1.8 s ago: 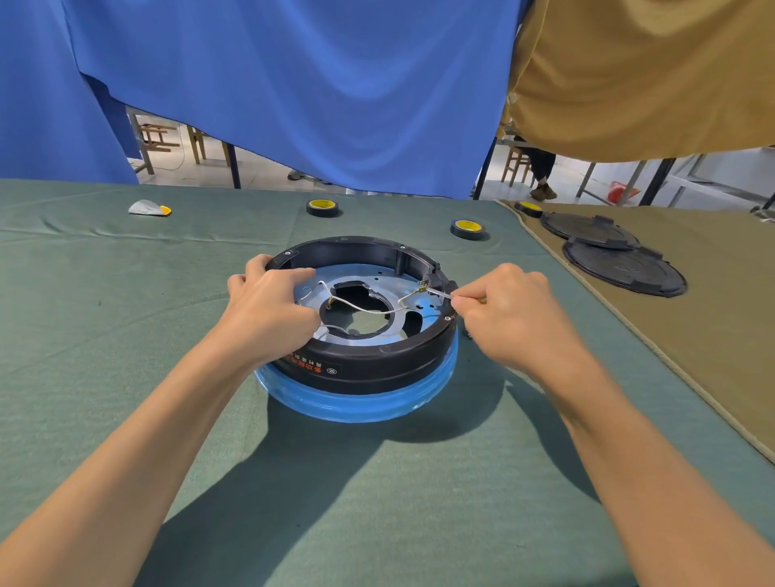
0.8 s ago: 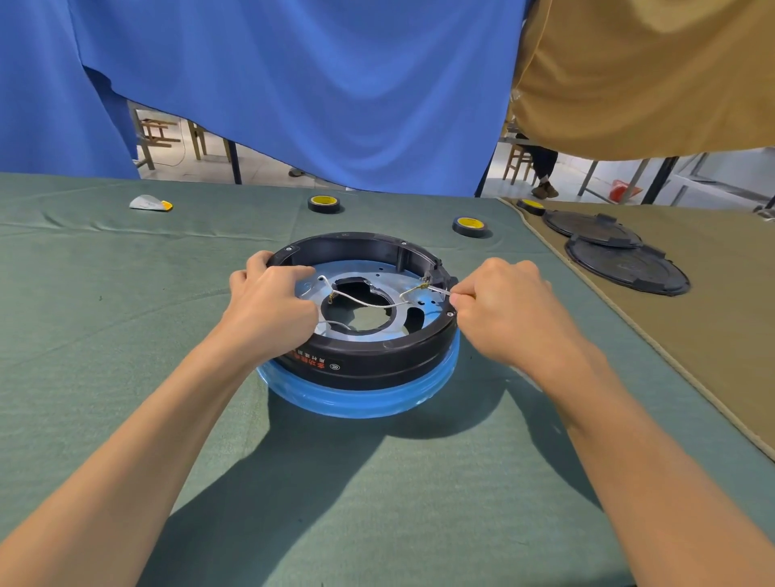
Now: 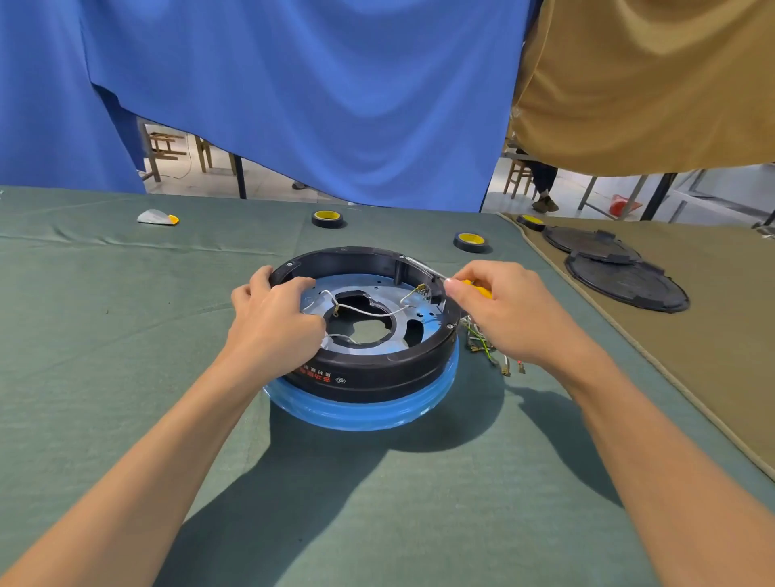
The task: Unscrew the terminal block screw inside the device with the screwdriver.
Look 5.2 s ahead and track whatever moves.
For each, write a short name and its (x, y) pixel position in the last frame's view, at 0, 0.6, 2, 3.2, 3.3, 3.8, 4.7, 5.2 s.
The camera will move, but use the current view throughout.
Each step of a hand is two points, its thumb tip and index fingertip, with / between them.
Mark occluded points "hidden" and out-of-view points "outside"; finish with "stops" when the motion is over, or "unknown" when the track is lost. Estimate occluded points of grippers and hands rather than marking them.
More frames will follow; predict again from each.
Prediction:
round black and blue appliance base: (362, 335) (357, 348) (352, 336) (342, 330) stops
yellow-handled screwdriver: (454, 282) (353, 286) (500, 322) (449, 335) (448, 332) (454, 318) stops
white wire with brass terminals: (373, 315) (340, 296) (462, 294) stops
left hand: (302, 316)/(312, 272) (306, 322)/(307, 262) (425, 327)/(404, 315) (417, 321)/(392, 336) (418, 321)/(394, 337) (418, 320)/(386, 338) stops
right hand: (444, 274)/(443, 292) (352, 308)/(359, 317) (486, 325)/(495, 338) (452, 331)/(470, 366) (452, 330)/(471, 364) (455, 314)/(474, 341) (456, 315)/(476, 343) (467, 318)/(484, 340)

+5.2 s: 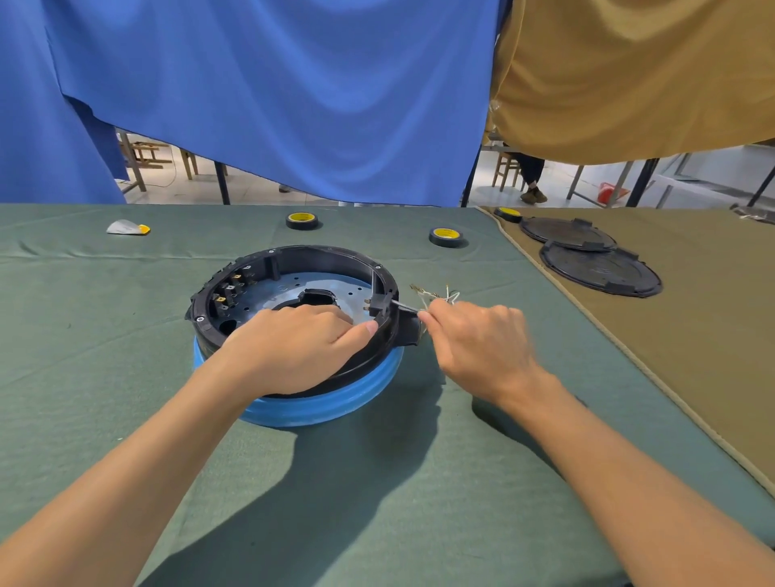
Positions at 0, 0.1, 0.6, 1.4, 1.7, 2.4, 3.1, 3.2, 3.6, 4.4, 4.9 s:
yellow-handled screwdriver: (417, 312) (414, 310) (419, 310) (424, 318) (417, 314) (416, 315) (423, 315) (423, 314) (422, 316) (419, 324) (425, 329)
black power socket: (379, 304) (379, 304) hidden hidden hidden (390, 298) (388, 299) (388, 299) (389, 299) (387, 290) (380, 302)
left hand: (373, 320)/(354, 342) (374, 318)/(352, 337) (395, 294)/(363, 307) (405, 293)/(393, 298) (403, 290)/(388, 299) (400, 281)/(384, 299) (407, 281)/(395, 298) (408, 282)/(399, 297) (402, 271)/(390, 306) (408, 309)/(375, 317) (404, 319)/(375, 316)
right hand: (428, 314)/(447, 335) (423, 311)/(446, 331) (418, 310)/(434, 341) (423, 312)/(437, 342) (424, 320)/(437, 339) (422, 315)/(430, 334) (425, 314)/(439, 345) (425, 312)/(438, 345) (425, 312)/(436, 343) (418, 320)/(434, 348) (413, 320)/(426, 346)

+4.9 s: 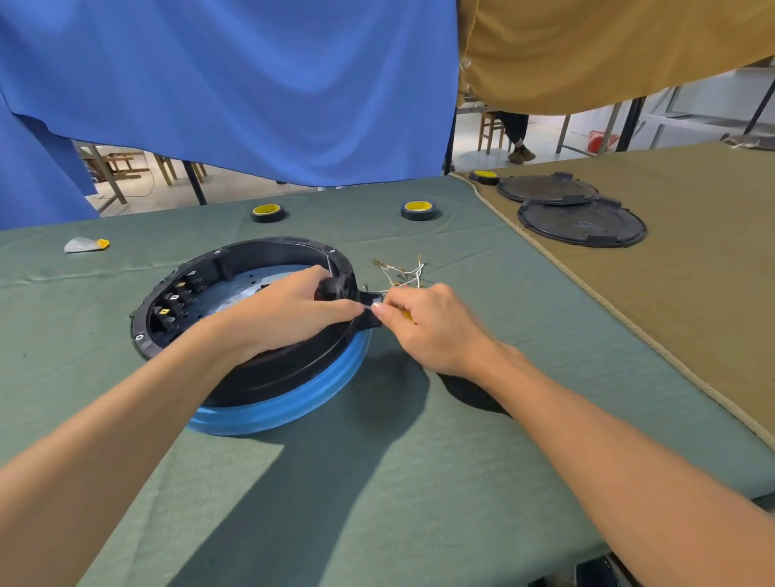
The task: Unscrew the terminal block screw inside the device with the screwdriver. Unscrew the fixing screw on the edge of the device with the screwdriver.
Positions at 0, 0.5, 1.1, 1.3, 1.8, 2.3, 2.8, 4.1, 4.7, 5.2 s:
round black and blue appliance base: (252, 333) (252, 333) (254, 334) (254, 334) (254, 334) (256, 333) (263, 343) (333, 357) (340, 369) (343, 369)
yellow-handled screwdriver: (387, 310) (370, 307) (407, 254) (374, 259) (423, 254) (434, 294) (443, 291) (302, 338) (297, 335) (290, 339)
black power socket: (331, 288) (335, 293) (323, 256) (336, 270) (397, 273) (425, 327) (426, 323) hidden hidden hidden
left hand: (364, 302)/(337, 303) (341, 255)/(341, 299) (321, 247)/(327, 255) (338, 250)/(342, 264) (355, 268)/(353, 275) (367, 292)/(360, 264) (377, 284)/(363, 280) (211, 309)/(214, 312) (230, 305)/(250, 293) (228, 307)/(247, 297)
right hand: (374, 303)/(391, 327) (352, 283)/(377, 315) (368, 269)/(401, 287) (336, 271)/(362, 288) (392, 271)/(404, 280) (413, 315)/(426, 318) (415, 306)/(444, 299) (290, 341)/(299, 361) (280, 333)/(307, 358) (273, 337)/(308, 360)

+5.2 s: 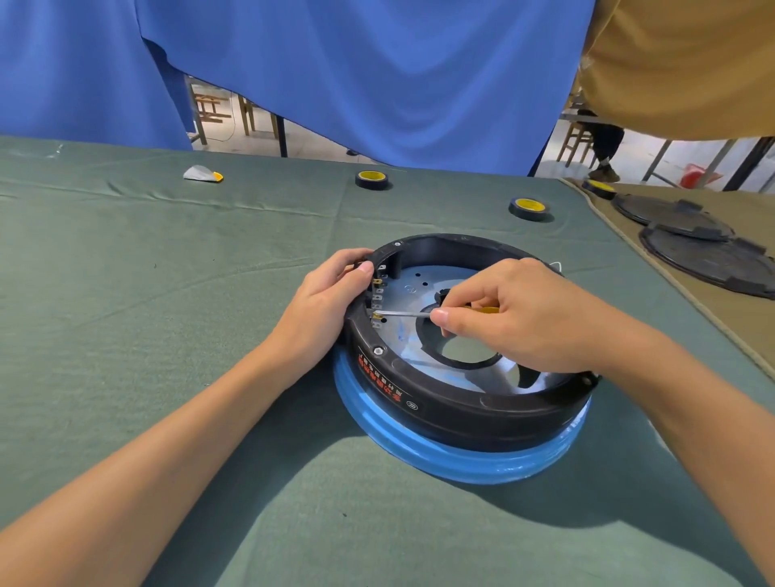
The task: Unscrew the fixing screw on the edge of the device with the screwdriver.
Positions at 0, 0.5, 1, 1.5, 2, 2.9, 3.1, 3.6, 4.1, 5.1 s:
round black and blue appliance base: (463, 356) (460, 355) (457, 367) (460, 346) (459, 332) (447, 304) (452, 304) (457, 310) (455, 299) (455, 298)
yellow-handled screwdriver: (442, 313) (441, 323) (430, 323) (444, 303) (444, 303) (461, 334) (444, 364) (449, 375) (449, 371) (468, 369)
left hand: (368, 265)/(387, 259) (368, 268)/(388, 260) (369, 273)/(385, 263) (362, 272)/(382, 261) (364, 265)/(375, 250) (363, 275)/(400, 286) (374, 276)/(404, 290) (419, 305)/(416, 324) (418, 284)/(431, 297) (421, 284)/(439, 300)
right hand: (430, 307)/(451, 339) (428, 315)/(456, 344) (415, 315)/(443, 346) (424, 299)/(425, 310) (430, 297)/(441, 304) (481, 335)/(494, 367) (459, 368)/(477, 388) (454, 376)/(484, 408) (473, 425)/(487, 435) (461, 357)/(479, 405)

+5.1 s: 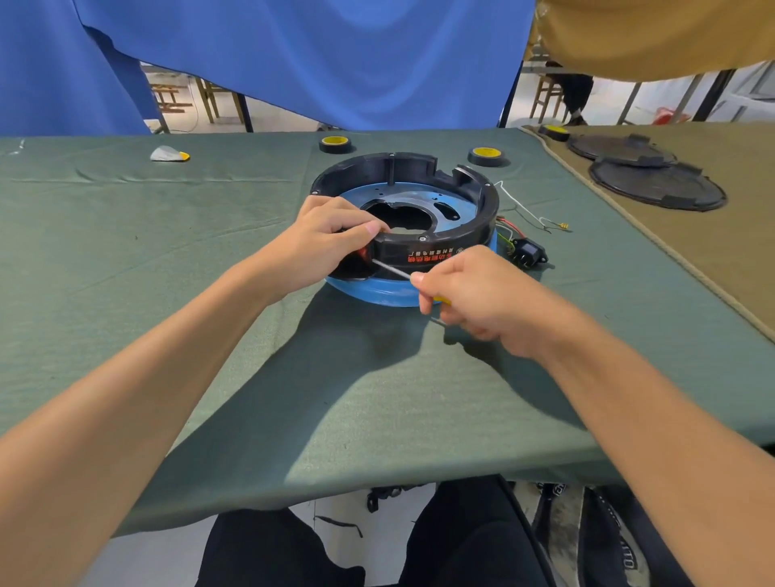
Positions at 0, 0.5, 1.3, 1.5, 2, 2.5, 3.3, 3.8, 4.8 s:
yellow-handled screwdriver: (418, 282) (420, 272) (413, 279) (417, 278) (412, 270) (420, 215) (558, 216) (582, 212) (406, 218)
red rocker switch: (363, 253) (363, 253) (363, 253) (363, 253) (354, 238) (349, 232) (539, 239) (559, 244) hidden
left hand: (373, 216)/(392, 232) (374, 218)/(394, 232) (362, 225)/(376, 207) (368, 259)/(337, 230) (361, 244)/(345, 250) (353, 231)/(333, 241) (444, 240)/(423, 231) (427, 237)/(411, 211) (329, 246)/(348, 213)
right hand: (412, 273)/(429, 310) (415, 263)/(427, 275) (413, 271)/(442, 307) (411, 270)/(431, 303) (413, 266)/(433, 300) (396, 210)/(424, 242) (533, 214)/(548, 223) (561, 215)/(586, 221) (397, 221)/(394, 230)

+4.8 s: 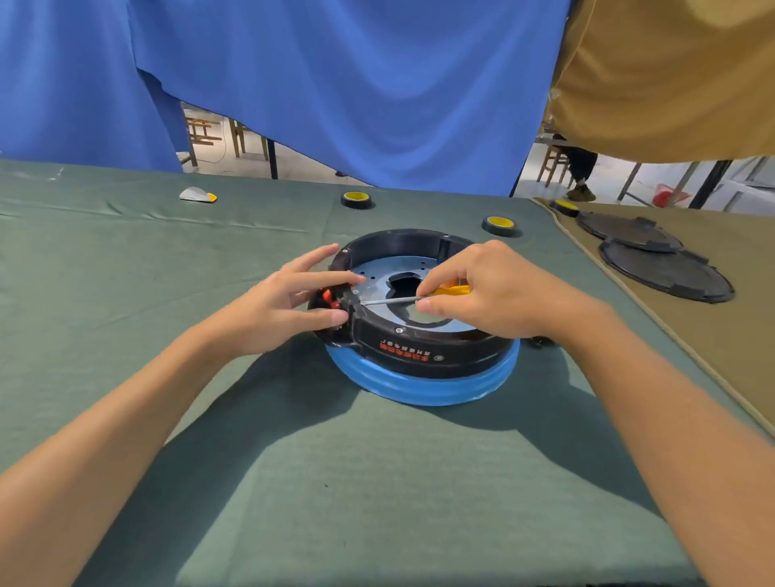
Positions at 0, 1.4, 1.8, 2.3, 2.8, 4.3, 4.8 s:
round black and blue appliance base: (419, 315) (423, 315) (426, 313) (426, 313) (427, 313) (407, 300) (411, 301)
yellow-handled screwdriver: (425, 295) (409, 292) (418, 289) (419, 295) (418, 292) (461, 283) (420, 351)
left hand: (346, 316)/(368, 283) (353, 312)/(364, 277) (354, 305)/(369, 289) (358, 304)/(374, 289) (359, 306)/(379, 292) (373, 304)/(392, 298) (370, 299)/(389, 296)
right hand: (417, 298)/(412, 305) (403, 294)/(402, 311) (409, 291)/(403, 302) (404, 293)/(397, 300) (405, 290)/(401, 302) (460, 277)/(459, 287) (430, 352)/(448, 375)

